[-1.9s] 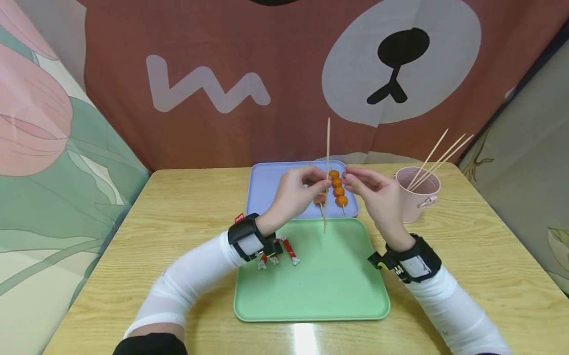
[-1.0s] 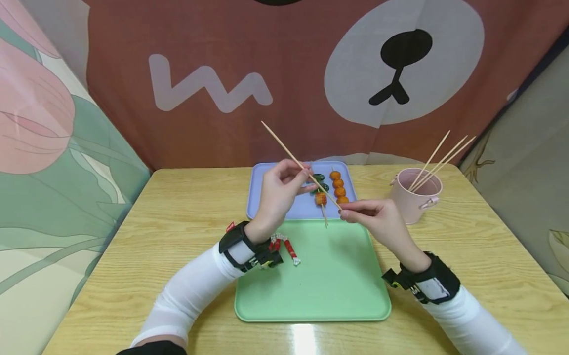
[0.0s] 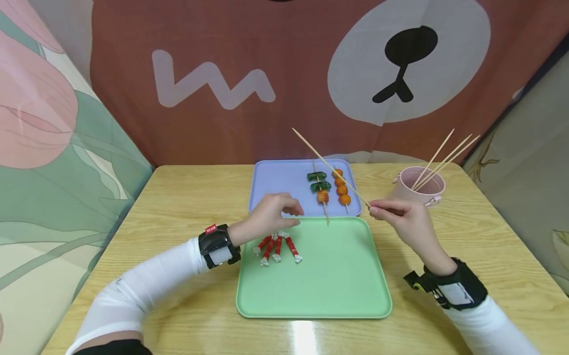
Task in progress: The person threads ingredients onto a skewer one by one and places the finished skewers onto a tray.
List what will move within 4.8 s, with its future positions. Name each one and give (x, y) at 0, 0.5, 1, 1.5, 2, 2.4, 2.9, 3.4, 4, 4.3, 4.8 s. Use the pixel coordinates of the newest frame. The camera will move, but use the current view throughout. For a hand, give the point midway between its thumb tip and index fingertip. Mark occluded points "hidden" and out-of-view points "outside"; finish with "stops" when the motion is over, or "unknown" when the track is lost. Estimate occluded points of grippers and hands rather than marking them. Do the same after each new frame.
wooden skewer: (332, 168) (347, 176) (355, 176) (355, 171) (345, 168) (332, 166) (320, 170) (312, 172) stops
red and white crab stick: (292, 247) (291, 246) (294, 246) (296, 230) (283, 187) (271, 167) (260, 149) (256, 140) (261, 144) (263, 145) (267, 147)
left hand: (303, 220) (293, 245) (296, 247) (296, 232) (283, 192) (269, 171) (257, 153) (253, 145) (259, 150) (261, 152) (266, 156)
right hand: (374, 207) (389, 214) (397, 214) (396, 209) (390, 203) (383, 200) (373, 200) (366, 200) (363, 200) (362, 201) (359, 205)

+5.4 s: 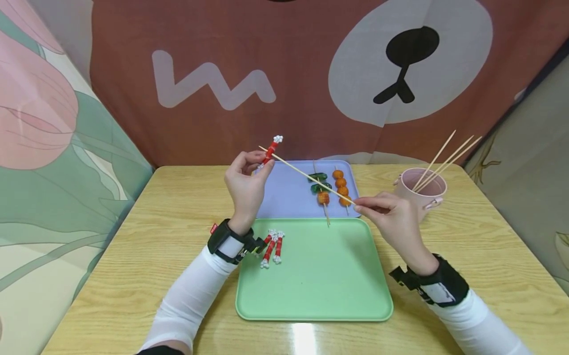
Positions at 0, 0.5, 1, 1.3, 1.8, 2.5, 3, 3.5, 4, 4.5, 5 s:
wooden skewer: (309, 177) (307, 176) (302, 174) (301, 174) (300, 174) (298, 173) (297, 172) (307, 166) (329, 163) (341, 173) (348, 175)
red and white crab stick: (270, 152) (281, 159) (304, 174) (304, 174) (303, 174) (310, 182) (324, 193) (334, 192) (354, 188) (367, 195) (373, 198)
left hand: (270, 159) (282, 165) (303, 180) (304, 182) (303, 183) (309, 190) (324, 202) (320, 196) (280, 208) (267, 231) (264, 248)
right hand: (360, 206) (357, 208) (350, 208) (350, 209) (350, 209) (345, 211) (340, 210) (350, 207) (371, 202) (385, 209) (391, 212)

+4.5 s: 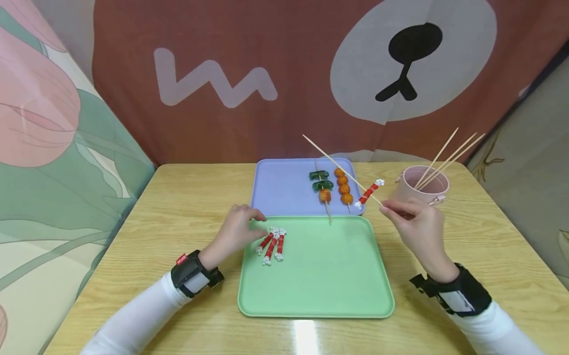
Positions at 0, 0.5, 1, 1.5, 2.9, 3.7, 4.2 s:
wooden skewer: (343, 171) (350, 173) (348, 174) (340, 172) (307, 168) (301, 164) (302, 165)
red and white crab stick: (369, 193) (375, 196) (372, 195) (366, 192) (341, 188) (335, 186) (336, 186)
red and white crab stick: (266, 242) (267, 241) (267, 237) (269, 220) (250, 142) (252, 127) (260, 133)
left hand: (269, 228) (266, 245) (262, 242) (266, 225) (248, 150) (247, 137) (256, 141)
right hand: (387, 208) (393, 210) (390, 210) (383, 206) (360, 200) (355, 198) (355, 198)

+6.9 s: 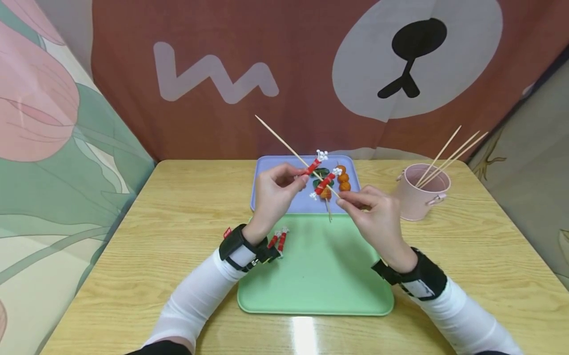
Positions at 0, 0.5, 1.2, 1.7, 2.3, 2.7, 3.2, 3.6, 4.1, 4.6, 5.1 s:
wooden skewer: (298, 156) (306, 157) (325, 158) (335, 163) (341, 165) (341, 165) (339, 161) (335, 155) (316, 151) (299, 159) (296, 163)
red and white crab stick: (325, 182) (334, 183) (351, 182) (360, 186) (365, 188) (365, 189) (362, 185) (360, 180) (344, 176) (330, 181) (327, 185)
red and white crab stick: (313, 167) (321, 168) (338, 169) (347, 173) (352, 174) (352, 174) (350, 171) (348, 165) (331, 161) (314, 169) (311, 172)
red and white crab stick: (273, 242) (273, 242) (273, 242) (271, 244) (268, 241) (268, 235) (271, 210) (273, 182) (271, 155) (261, 134) (247, 126)
left hand: (311, 175) (301, 180) (276, 217) (272, 247) (263, 249) (263, 241) (268, 215) (268, 189) (268, 163) (257, 141) (243, 132)
right hand: (342, 198) (352, 197) (369, 198) (376, 202) (382, 203) (382, 203) (380, 200) (377, 195) (362, 191) (347, 196) (344, 198)

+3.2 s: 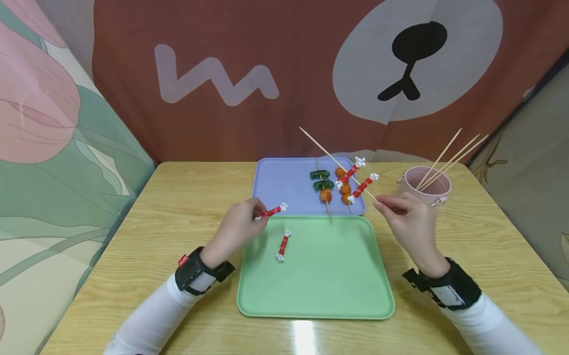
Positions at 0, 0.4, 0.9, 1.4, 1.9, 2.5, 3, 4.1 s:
wooden skewer: (339, 164) (335, 157) (316, 154) (299, 161) (296, 165) stops
red and white crab stick: (363, 187) (361, 182) (344, 178) (330, 184) (327, 187) stops
red and white crab stick: (350, 174) (348, 167) (331, 163) (314, 171) (312, 175) (311, 175) (312, 175) (315, 178)
red and white crab stick: (271, 212) (272, 185) (271, 157) (261, 137) (247, 128) (251, 127) (256, 130) (263, 135)
left hand: (268, 217) (268, 191) (268, 165) (257, 143) (243, 134) (246, 135) (251, 137) (260, 145)
right hand: (380, 202) (378, 197) (362, 194) (347, 198) (345, 200) (345, 200) stops

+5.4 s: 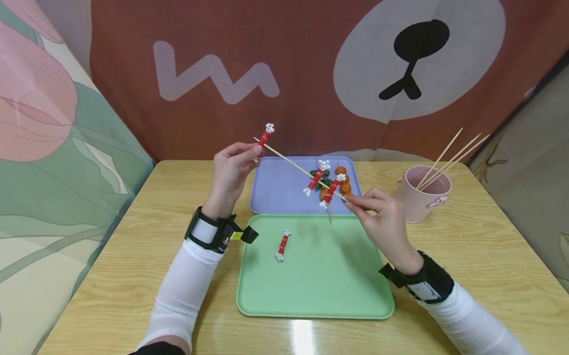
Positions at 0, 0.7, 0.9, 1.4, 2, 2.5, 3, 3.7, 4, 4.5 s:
wooden skewer: (300, 169) (302, 169) (299, 164) (299, 163) (301, 162) (323, 161) (340, 164) (356, 176) stops
red and white crab stick: (333, 190) (334, 191) (329, 188) (329, 187) (331, 187) (352, 185) (367, 187) (381, 198) stops
red and white crab stick: (317, 178) (318, 179) (314, 175) (314, 174) (316, 173) (337, 172) (353, 174) (368, 184) stops
red and white crab stick: (263, 140) (281, 152) (304, 164) (304, 164) (306, 162) (326, 162) (342, 164) (357, 175) stops
left hand: (263, 147) (282, 159) (299, 171) (299, 168) (302, 167) (291, 182) (284, 206) (282, 251) (280, 249) (274, 245)
right hand: (350, 202) (351, 203) (347, 204) (346, 203) (348, 202) (370, 198) (385, 200) (398, 211) stops

